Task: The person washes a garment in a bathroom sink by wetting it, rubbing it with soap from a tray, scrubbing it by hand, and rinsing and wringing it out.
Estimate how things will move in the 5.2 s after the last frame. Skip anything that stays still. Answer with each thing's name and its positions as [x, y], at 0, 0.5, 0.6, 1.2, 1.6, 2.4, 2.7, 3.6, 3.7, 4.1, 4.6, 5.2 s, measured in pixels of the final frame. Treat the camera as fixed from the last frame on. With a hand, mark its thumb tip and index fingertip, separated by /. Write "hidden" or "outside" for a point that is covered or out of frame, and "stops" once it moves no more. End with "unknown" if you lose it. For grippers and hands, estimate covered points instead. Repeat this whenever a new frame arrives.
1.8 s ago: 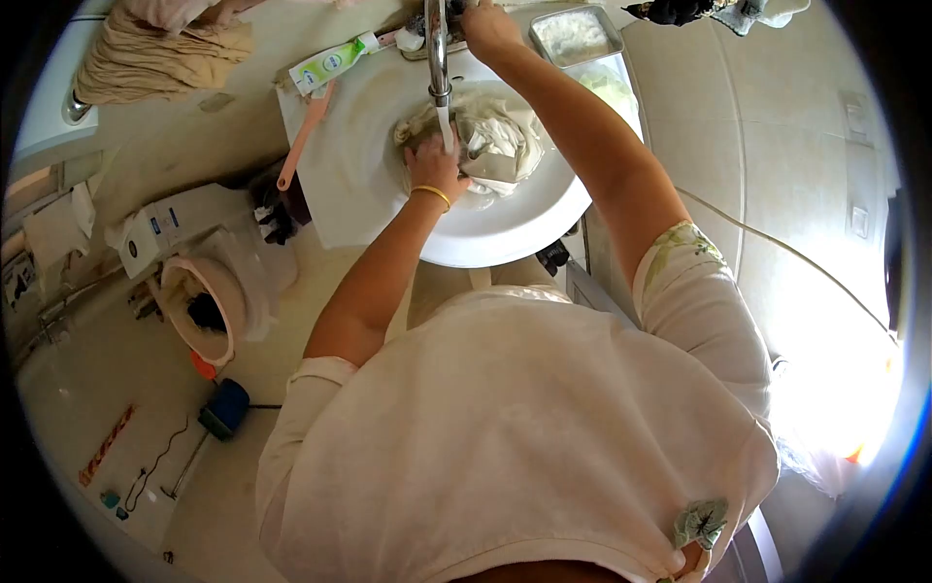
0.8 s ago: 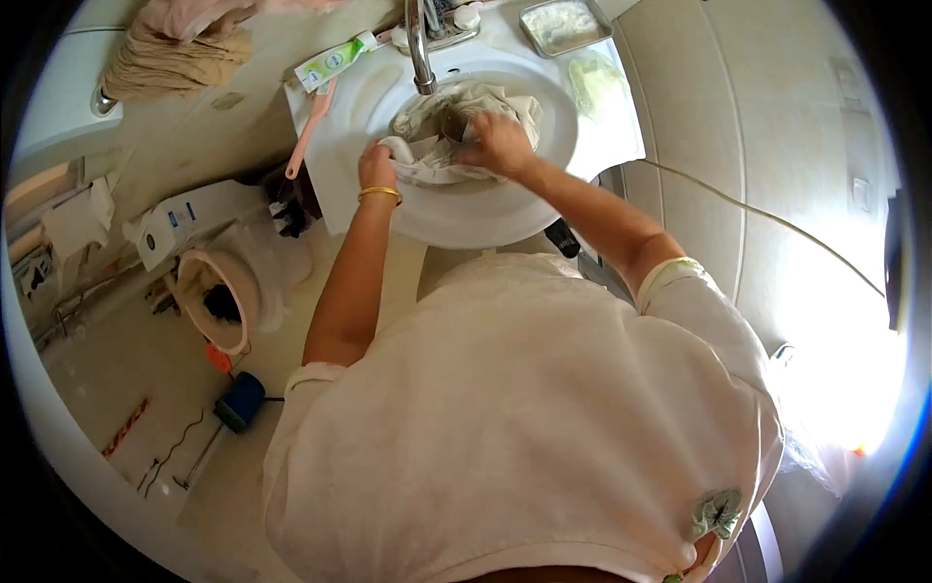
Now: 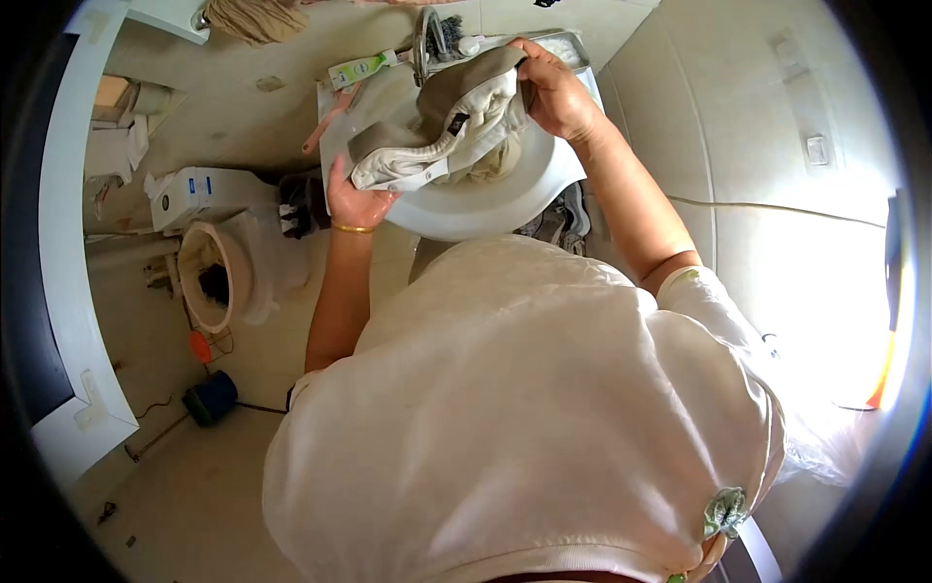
white garment with khaki collar: [449, 124] [441, 131] [443, 131] [453, 141] [457, 137] [455, 132] [461, 131] [458, 123] [464, 137] [465, 135] [451, 139] [453, 131]
soap in pale green mesh bag: [578, 99] [578, 99] [578, 99] [578, 99] [566, 93] [489, 94] [500, 84] [541, 95] [539, 100] [520, 93] [530, 109] [521, 89]
left hand: [349, 159]/[385, 142] [422, 134]/[437, 126] [423, 141]/[446, 131] [412, 116]/[436, 110] [433, 115]/[456, 111] [487, 103]/[497, 101] [462, 109]/[479, 84] [470, 111]/[490, 99] [466, 126]/[482, 114] [461, 95]/[511, 110] [433, 97]/[484, 102] [457, 101]/[478, 101]
right hand: [519, 70]/[500, 48] [489, 60]/[474, 51] [492, 63]/[482, 52] [511, 95]/[503, 79] [556, 107]/[584, 78] [475, 117]/[494, 84] [486, 100]/[507, 76] [560, 82]/[533, 77] [556, 91]/[530, 84] [538, 80]/[515, 77] [547, 94]/[518, 93] [537, 71]/[507, 76]

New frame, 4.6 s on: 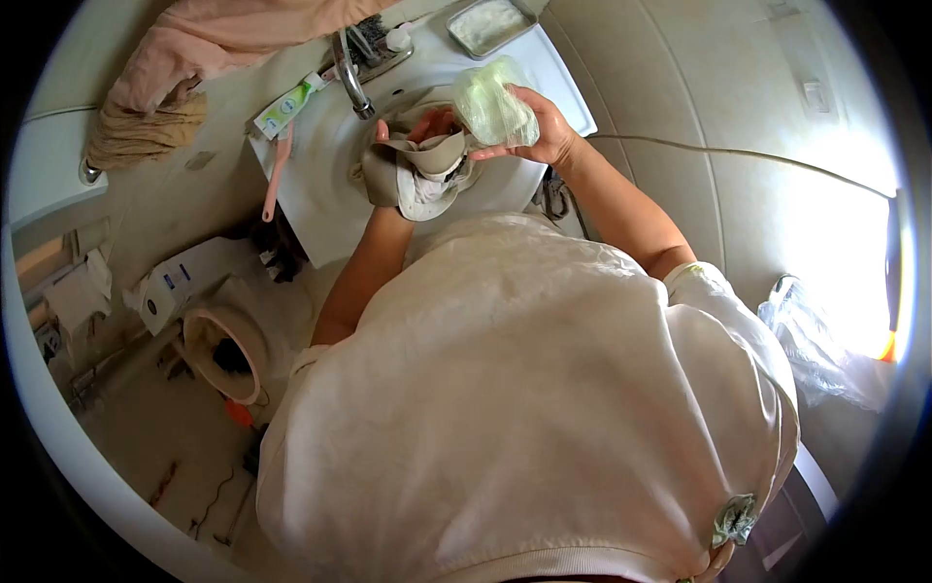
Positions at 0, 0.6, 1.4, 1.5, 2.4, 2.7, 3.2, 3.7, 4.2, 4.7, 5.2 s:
white garment with khaki collar: [417, 166] [416, 159] [413, 157] [424, 151] [420, 114] [427, 111] [415, 146] [411, 144] [422, 118] [427, 145] [410, 142]
soap in pale green mesh bag: [494, 105] [479, 88] [426, 93] [421, 72] [413, 140] [417, 153] [443, 102] [443, 114] [427, 152] [508, 115] [448, 117]
left hand: [379, 125]/[439, 112] [410, 124]/[432, 113] [424, 112]/[451, 109] [416, 111]/[458, 108] [374, 113]/[436, 96] [375, 116]/[437, 98] [373, 111]/[432, 93] [374, 117]/[434, 97] [401, 114]/[447, 109] [428, 127]/[458, 130] [426, 131]/[451, 124]
right hand: [512, 87]/[476, 92] [495, 67]/[459, 79] [440, 61]/[403, 82] [438, 50]/[405, 63] [425, 168]/[427, 128] [430, 171]/[431, 131] [439, 124]/[453, 94] [436, 138]/[452, 104] [433, 177]/[429, 133] [518, 96]/[500, 103] [445, 140]/[456, 110]

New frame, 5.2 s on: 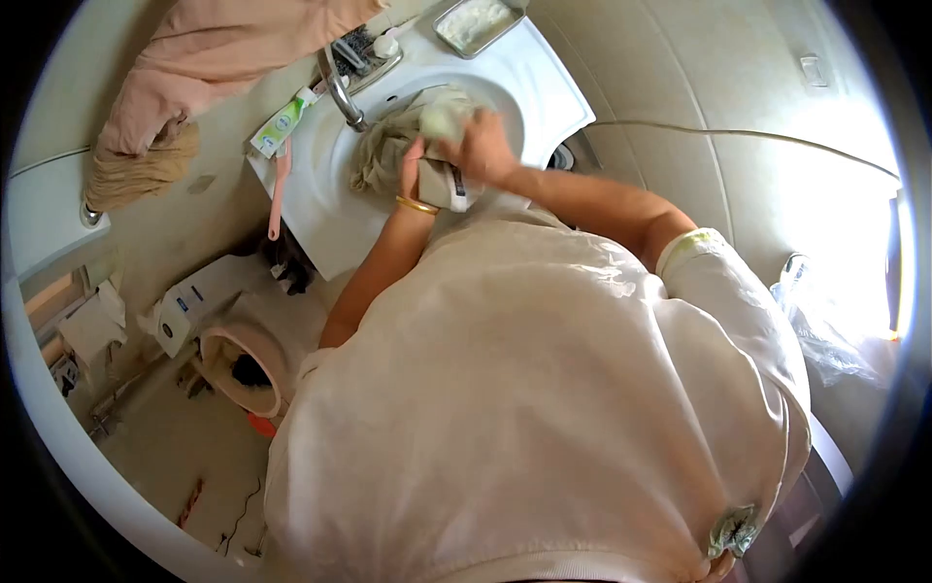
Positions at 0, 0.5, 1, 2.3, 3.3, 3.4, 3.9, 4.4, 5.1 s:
white garment with khaki collar: [408, 149] [426, 155] [430, 148] [390, 155] [479, 205] [471, 186] [459, 246] [431, 211] [431, 244]
soap in pale green mesh bag: [444, 120] [455, 101] [519, 76] [540, 87] stops
left hand: [423, 136]/[447, 127] [410, 118]/[445, 111] [406, 114]/[436, 108] [410, 125]/[430, 108] [406, 122]/[431, 105] [402, 124]/[426, 99] [359, 117]/[399, 88] [354, 123]/[333, 110] [322, 143]/[350, 127]
right hand: [443, 144]/[451, 113] [454, 123]/[462, 84] [506, 83]/[523, 46] [397, 133]/[413, 133] [402, 135]/[421, 137] [412, 98]/[420, 111] [366, 162]/[376, 142] [332, 136]/[351, 133] [322, 185]/[343, 175]

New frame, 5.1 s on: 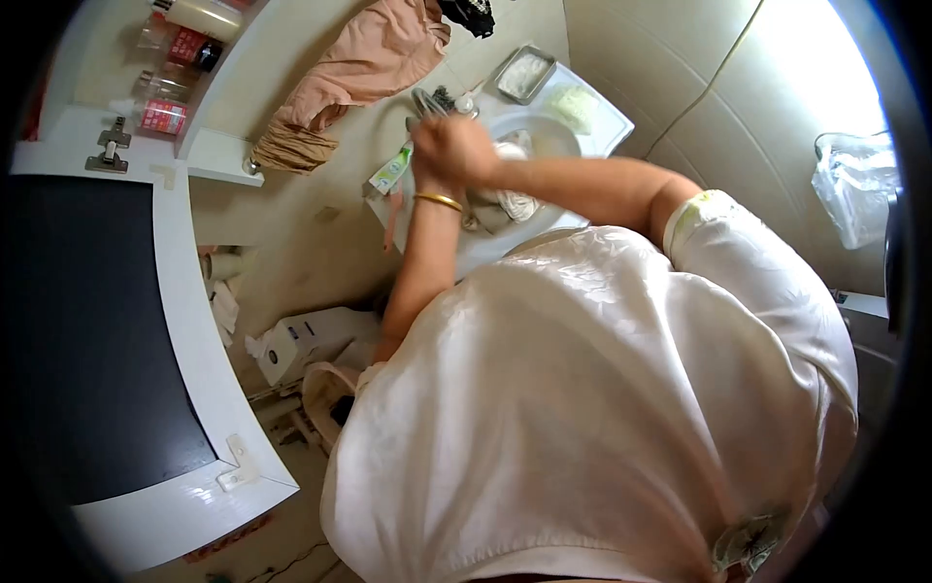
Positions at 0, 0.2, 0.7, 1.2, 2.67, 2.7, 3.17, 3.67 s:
white garment with khaki collar: [498, 197] [499, 184] [498, 166] [478, 165] [492, 159] [493, 160] [484, 160] [517, 170]
left hand: [419, 132]/[435, 122] [432, 124]/[448, 112] [437, 132]/[455, 121] [417, 128]/[434, 122] [445, 134]/[457, 124] [450, 137]/[461, 127] [438, 184]/[438, 163] [429, 141]/[453, 133]
right hand: [418, 142]/[431, 144] [425, 109]/[436, 116] [430, 119]/[441, 124] [468, 77]/[457, 99] [470, 116]/[462, 118] [474, 112]/[464, 115] [494, 103]/[482, 107] [447, 172]/[451, 161]

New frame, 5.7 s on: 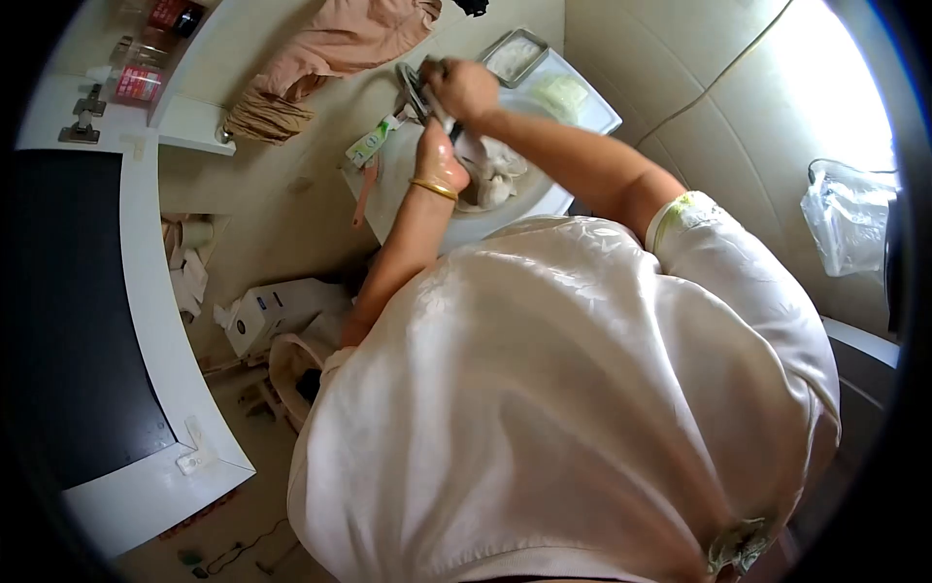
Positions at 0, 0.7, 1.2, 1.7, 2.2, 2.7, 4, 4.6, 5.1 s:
white garment with khaki collar: [488, 163] [476, 167] [487, 151] [480, 171] [486, 146] [456, 127] [470, 140] [475, 123] [457, 131]
left hand: [435, 102]/[458, 98] [420, 102]/[442, 95] [411, 112]/[435, 98] [420, 103]/[439, 94] [409, 99]/[433, 86] [374, 110]/[407, 100] [409, 83]/[435, 74] [465, 173]/[468, 166] [383, 127]/[403, 111]
right hand: [431, 73]/[439, 78] [416, 82]/[429, 89] [402, 141]/[417, 135] [418, 98]/[428, 99] [409, 105]/[426, 113] [461, 28]/[431, 47] [440, 66]/[426, 81] [464, 48]/[453, 55] [473, 61]/[466, 65]

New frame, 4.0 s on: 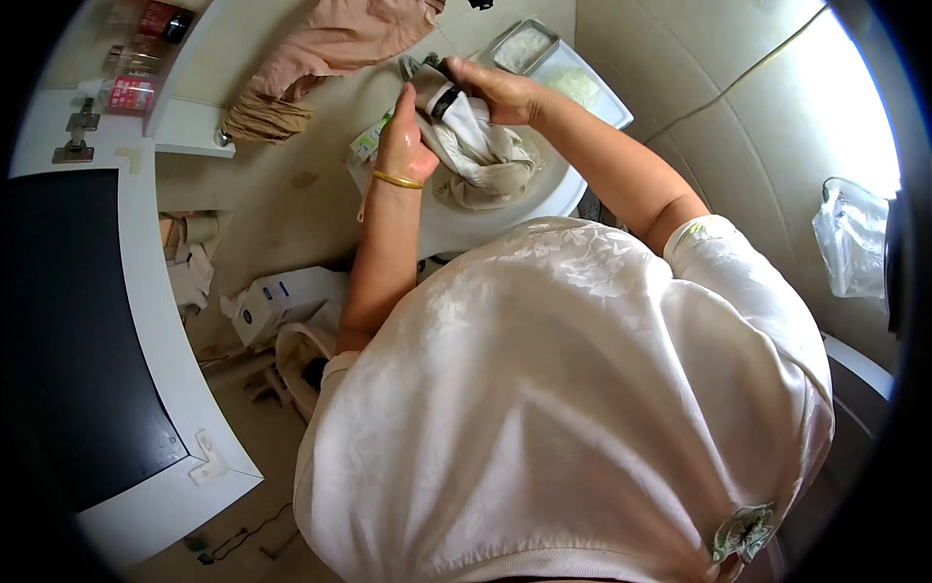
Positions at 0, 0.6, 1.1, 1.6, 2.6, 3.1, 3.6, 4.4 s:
white garment with khaki collar: [475, 143] [480, 125] [461, 134] [487, 162] [497, 163] [499, 139] [479, 130] [472, 118]
left hand: [411, 84]/[439, 73] [470, 175]/[473, 167] [385, 129]/[405, 112] [432, 105]/[455, 95] [457, 100]/[478, 92] [453, 104]/[475, 101] [420, 129]/[445, 117] [414, 113]/[441, 97]
right hand: [443, 67]/[429, 81] [468, 47]/[457, 55] [479, 60]/[471, 64] [437, 95]/[440, 82] [438, 107]/[442, 98] [474, 74]/[482, 69] [508, 61]/[501, 58] [483, 60]/[480, 64]

